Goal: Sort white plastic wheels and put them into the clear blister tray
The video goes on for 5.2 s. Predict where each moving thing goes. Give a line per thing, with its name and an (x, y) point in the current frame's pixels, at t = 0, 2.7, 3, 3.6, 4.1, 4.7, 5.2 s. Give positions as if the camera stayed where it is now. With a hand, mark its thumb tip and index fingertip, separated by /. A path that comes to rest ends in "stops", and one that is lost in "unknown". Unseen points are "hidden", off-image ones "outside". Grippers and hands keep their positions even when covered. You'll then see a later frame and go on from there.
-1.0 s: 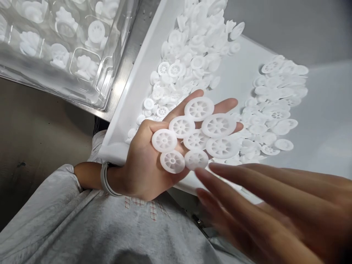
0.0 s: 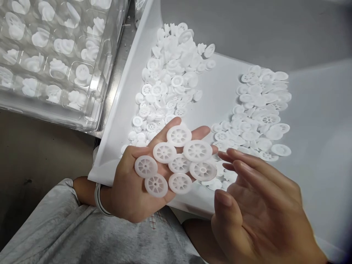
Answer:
handful of white plastic wheels: (177, 161) (170, 141) (170, 141) (172, 143) stops
left hand: (156, 140)/(181, 113) (150, 119)/(175, 100) (153, 120)/(157, 102) (151, 120)/(170, 104) (154, 119)/(178, 100) (153, 122)/(181, 101) (152, 120)/(180, 98)

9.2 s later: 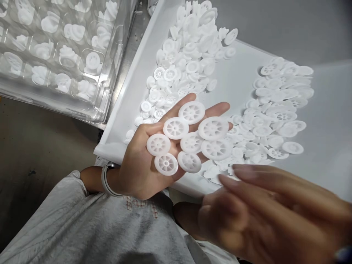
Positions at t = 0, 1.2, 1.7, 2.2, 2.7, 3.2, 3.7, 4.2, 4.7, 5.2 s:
handful of white plastic wheels: (189, 139) (192, 133) (188, 132) hidden (306, 184) (318, 196) (233, 148) (224, 159) (222, 161) (217, 155)
small bunch of white plastic wheels: hidden hidden hidden hidden hidden hidden (323, 203) (318, 205) outside outside

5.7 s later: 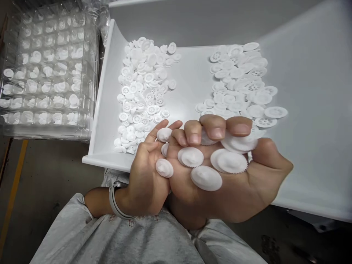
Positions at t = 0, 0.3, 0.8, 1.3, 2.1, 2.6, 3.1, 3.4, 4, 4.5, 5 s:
handful of white plastic wheels: (164, 152) (168, 153) (173, 155) (173, 154) hidden hidden hidden hidden hidden hidden (233, 175)
small bunch of white plastic wheels: (216, 155) (228, 157) (242, 161) (268, 160) (269, 157) (279, 159) (283, 160) (261, 152) (248, 149) (247, 149) (252, 141)
left hand: (158, 134)/(167, 121) (165, 136)/(173, 122) (171, 140)/(176, 127) (167, 135)/(172, 130) (198, 174)/(232, 172) unknown

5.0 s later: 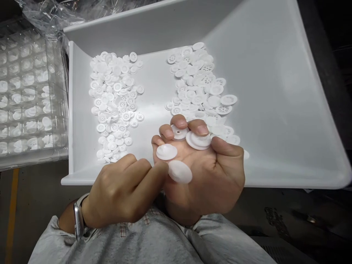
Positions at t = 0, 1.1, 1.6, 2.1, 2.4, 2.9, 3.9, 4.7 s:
handful of white plastic wheels: (179, 172) (160, 159) (89, 8) (82, 69) (117, 144) (131, 153) (124, 147) (125, 143)
small bunch of white plastic wheels: (186, 140) (189, 138) (224, 133) (209, 128) (211, 182) hidden hidden hidden
left hand: (154, 169)/(164, 165) (166, 166)/(161, 146) outside/(101, 39) (82, 50)/(95, 37) (112, 122)/(120, 109) (120, 133)/(138, 119) (108, 131)/(132, 117) (114, 130)/(128, 113)
right hand: (219, 135)/(201, 139) (205, 133)/(199, 143) (255, 123)/(228, 135) (231, 121)/(213, 130) unknown

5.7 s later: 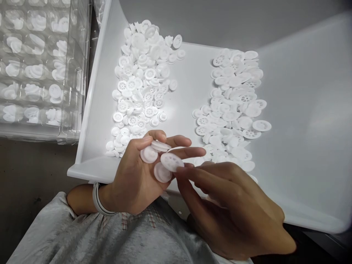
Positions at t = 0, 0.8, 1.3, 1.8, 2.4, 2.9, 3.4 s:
handful of white plastic wheels: (162, 159) (164, 163) (170, 161) (173, 163) (176, 164) (185, 163) (190, 163)
left hand: (159, 134)/(165, 143) (164, 140)/(188, 133) (177, 144)/(195, 119) (180, 150)/(202, 120) (179, 149)/(196, 117) (190, 152)/(213, 131) (193, 161)/(223, 139)

